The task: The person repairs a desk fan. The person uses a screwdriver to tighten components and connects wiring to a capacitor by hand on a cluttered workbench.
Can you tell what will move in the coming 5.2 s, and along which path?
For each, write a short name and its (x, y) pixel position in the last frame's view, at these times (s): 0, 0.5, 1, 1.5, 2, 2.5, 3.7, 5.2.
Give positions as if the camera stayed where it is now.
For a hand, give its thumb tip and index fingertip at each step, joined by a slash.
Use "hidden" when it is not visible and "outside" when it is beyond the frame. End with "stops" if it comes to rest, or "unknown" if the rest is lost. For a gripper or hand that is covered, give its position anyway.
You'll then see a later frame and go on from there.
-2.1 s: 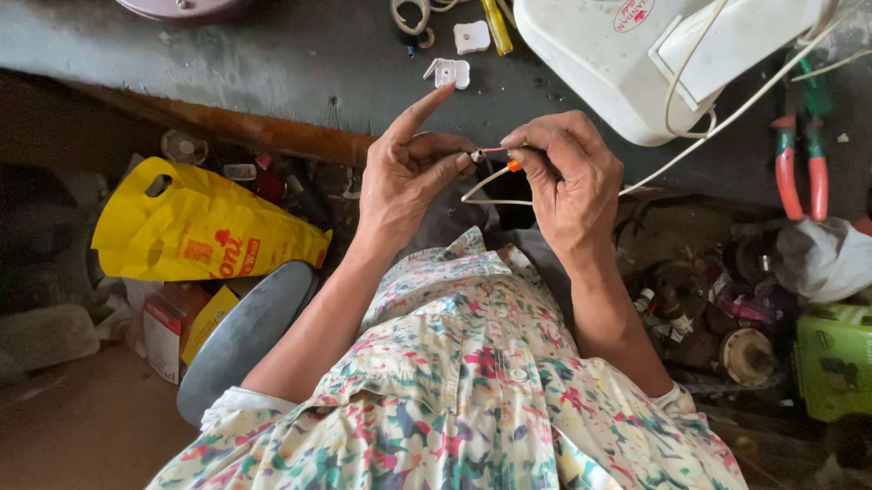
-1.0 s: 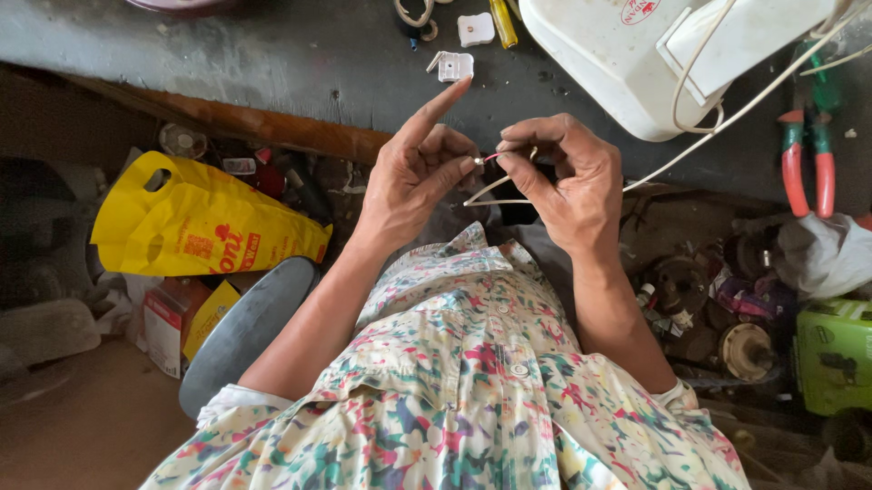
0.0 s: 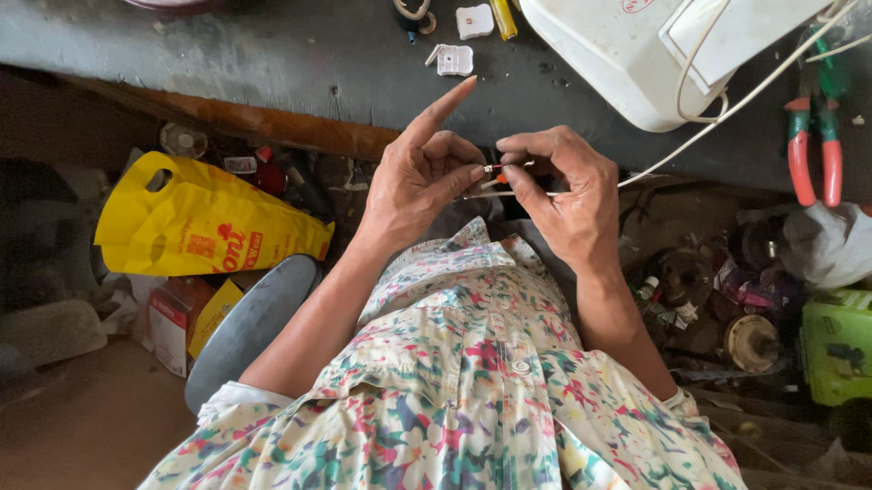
white fan power cord: (640, 176) (637, 181) (629, 182) (643, 201) (653, 197) (644, 193) (646, 183) (639, 185)
metal plug pin: (488, 167) (486, 162) (484, 167) hidden hidden hidden (479, 190) (469, 182)
left hand: (482, 176)/(467, 82) (482, 162)/(463, 92) (477, 172)/(458, 94) (480, 190)/(463, 112) (480, 199)/(466, 123) (473, 197)/(458, 129) (463, 182)/(464, 136) (471, 190)/(457, 136)
right hand: (510, 169)/(507, 147) (501, 175)/(503, 149) (492, 171)/(498, 158) (497, 191)/(499, 180) (489, 202)/(499, 191) (484, 202)/(498, 191) (490, 198)/(498, 165) (480, 189)/(493, 183)

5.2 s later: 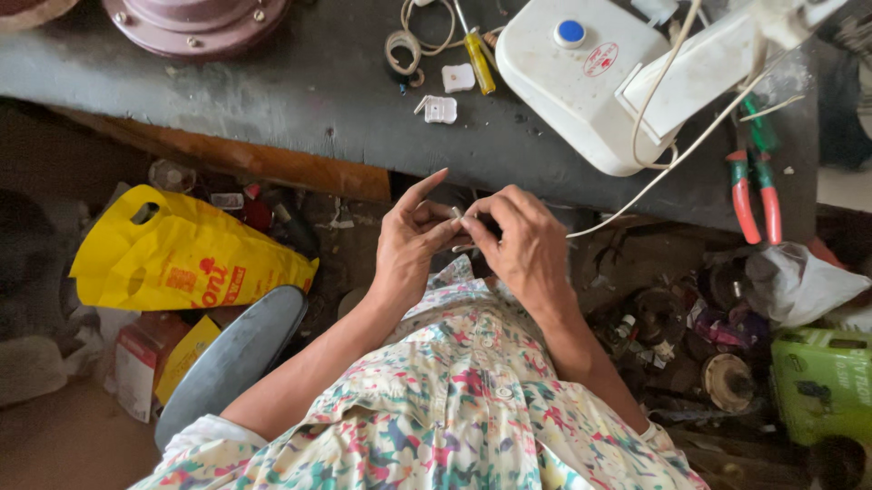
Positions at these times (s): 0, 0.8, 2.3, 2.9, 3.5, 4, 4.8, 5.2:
yellow-handled screwdriver: (474, 52) (471, 40) (481, 176) (483, 168) (494, 167) stops
white fan power cord: (606, 220) (619, 207) (626, 205) (627, 205) (629, 207) (620, 214) (611, 220) (611, 220)
metal plug pin: (456, 214) (424, 171) (423, 165) (426, 167) stops
left hand: (458, 221)/(446, 172) (422, 175)/(405, 134) (423, 172)/(410, 130) (427, 172)/(398, 125) stops
right hand: (467, 220)/(478, 215) (484, 78)/(484, 69) (497, 187)/(506, 169) (493, 165)/(510, 159) (477, 177)/(496, 162) (475, 189)/(478, 175) stops

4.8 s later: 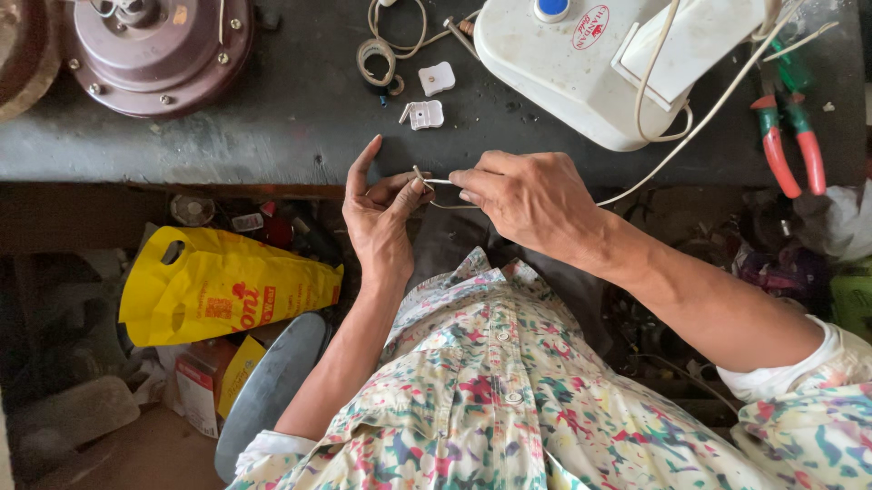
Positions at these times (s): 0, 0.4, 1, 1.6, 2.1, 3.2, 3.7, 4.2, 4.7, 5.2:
yellow-handled screwdriver: (470, 184) (474, 178) (475, 176) (464, 177) (471, 182) (482, 103) (468, 115) stops
metal plug pin: (418, 176) (420, 174) (427, 174) (423, 173) (424, 172) (404, 184) (376, 169) (372, 151) (387, 156) (390, 161)
metal plug pin: (405, 113) (405, 113) (405, 113) (405, 113) (405, 113) (405, 113) (406, 109) (406, 104) (413, 147) (416, 154)
left hand: (419, 182)/(381, 141) (419, 181)/(381, 141) (423, 179)/(383, 139) (419, 179)/(381, 139) (422, 180)/(386, 139) (405, 177)/(362, 132) (407, 174)/(364, 125) (389, 158)/(362, 112) (410, 162)/(370, 99) (413, 168)/(361, 102)
right hand: (465, 198)/(458, 179) (468, 196)/(461, 175) (469, 183)/(466, 173) (466, 190)/(460, 172) (471, 181)/(458, 176) (490, 107)/(466, 73) (400, 111)/(386, 96) (407, 114)/(398, 98) (413, 152)/(409, 141) (417, 160)/(409, 140)

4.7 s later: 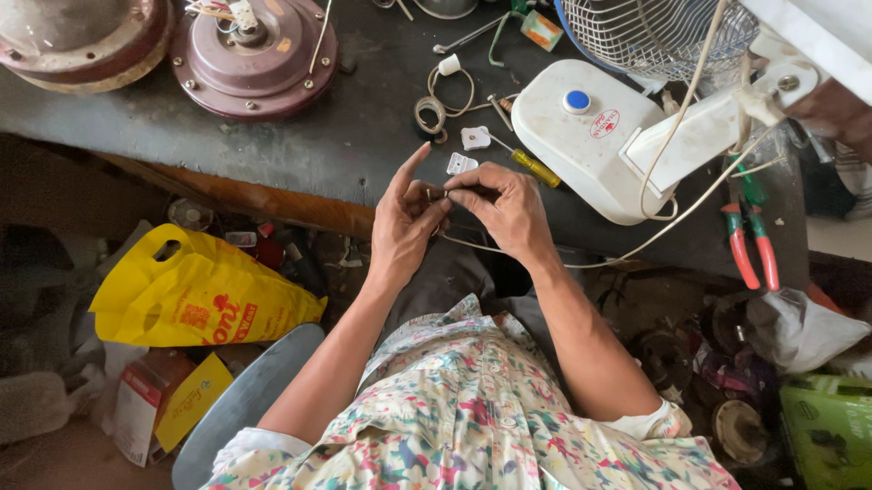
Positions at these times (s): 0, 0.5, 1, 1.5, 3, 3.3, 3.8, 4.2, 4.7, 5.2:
metal plug pin: (429, 193) (429, 198) (430, 204) (431, 208) (445, 208) (445, 210) (445, 211) (449, 217) (450, 221) (467, 240)
metal plug pin: (446, 192) (448, 198) (451, 203) (456, 206) (481, 206) (506, 224) (498, 249) (503, 250) stops
left hand: (448, 202)/(427, 145) (447, 208)/(418, 146) (453, 211)/(418, 155) (454, 213)/(419, 157) (466, 223)/(440, 166) (472, 233)/(454, 179) (473, 232)/(457, 181) (476, 238)/(459, 187) (478, 241)/(460, 190) (485, 254)/(473, 191)
right hand: (452, 194)/(452, 185) (456, 202)/(454, 184) (456, 202)/(458, 196) (462, 206)/(463, 200) (489, 205)/(488, 198) (518, 215)/(516, 208) (505, 256)/(505, 246) (504, 254)/(513, 236) (504, 254)/(516, 234) (510, 254)/(521, 234)

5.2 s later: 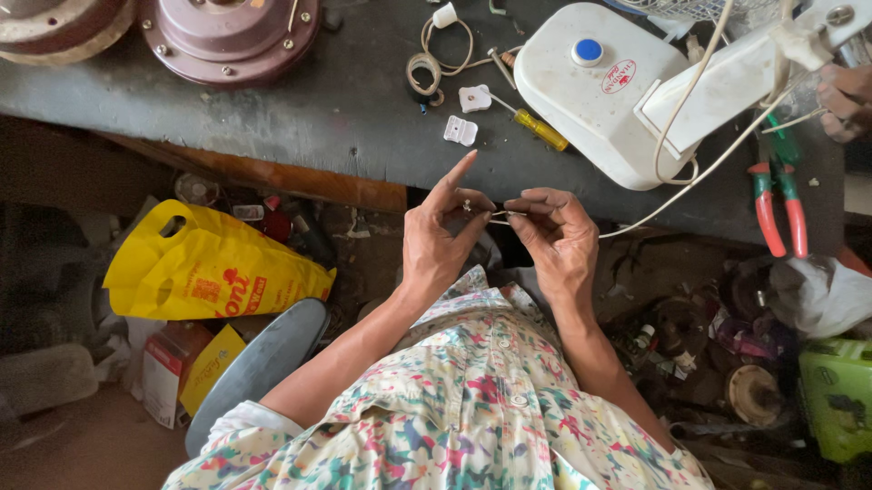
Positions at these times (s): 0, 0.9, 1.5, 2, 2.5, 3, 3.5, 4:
metal plug pin: (466, 204) (478, 214) (477, 201) (471, 206) (476, 204) (494, 200) (488, 181) (483, 185)
left hand: (487, 219)/(471, 150) (489, 224)/(490, 158) (489, 225)/(495, 162) (486, 225)/(491, 161) (489, 223)/(495, 166) (505, 228)/(495, 161) stops
right hand: (513, 218)/(525, 196) (510, 224)/(517, 195) (506, 229)/(506, 213) (501, 228)/(502, 211) (506, 227)/(510, 214) (521, 224)/(524, 211) (518, 226)/(525, 210) (517, 225)/(517, 212)

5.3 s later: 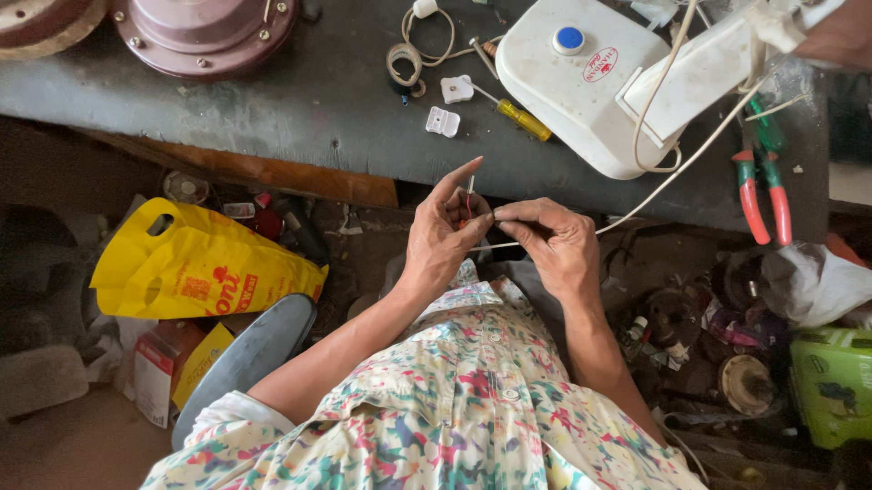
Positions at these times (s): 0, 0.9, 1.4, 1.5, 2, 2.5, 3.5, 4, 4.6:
yellow-handled screwdriver: (515, 114) (515, 114) (515, 114) (515, 114) (515, 114) (504, 125) (500, 198) (503, 191) (511, 192)
metal plug pin: (471, 185) (464, 182) (458, 181) (457, 181) (434, 178) (414, 163) stops
metal plug pin: (499, 220) (495, 220) (494, 211) (497, 208) (466, 184) (449, 162) (448, 161) (447, 164) (454, 165)
left hand: (490, 220)/(478, 159) (485, 219)/(472, 160) (482, 216)/(467, 157) (483, 213)/(468, 154) (459, 188)/(453, 144) (438, 169)/(428, 130) (440, 169)/(427, 133) (443, 174)/(423, 131) (449, 173)/(424, 130)
right hand: (502, 226)/(502, 211) (499, 224)/(499, 208) (501, 218)/(503, 205) (503, 211)/(507, 198) (497, 159)/(496, 135) (502, 132)/(508, 114) (494, 203)/(494, 189) (498, 195)/(497, 179) (493, 189)/(495, 168)

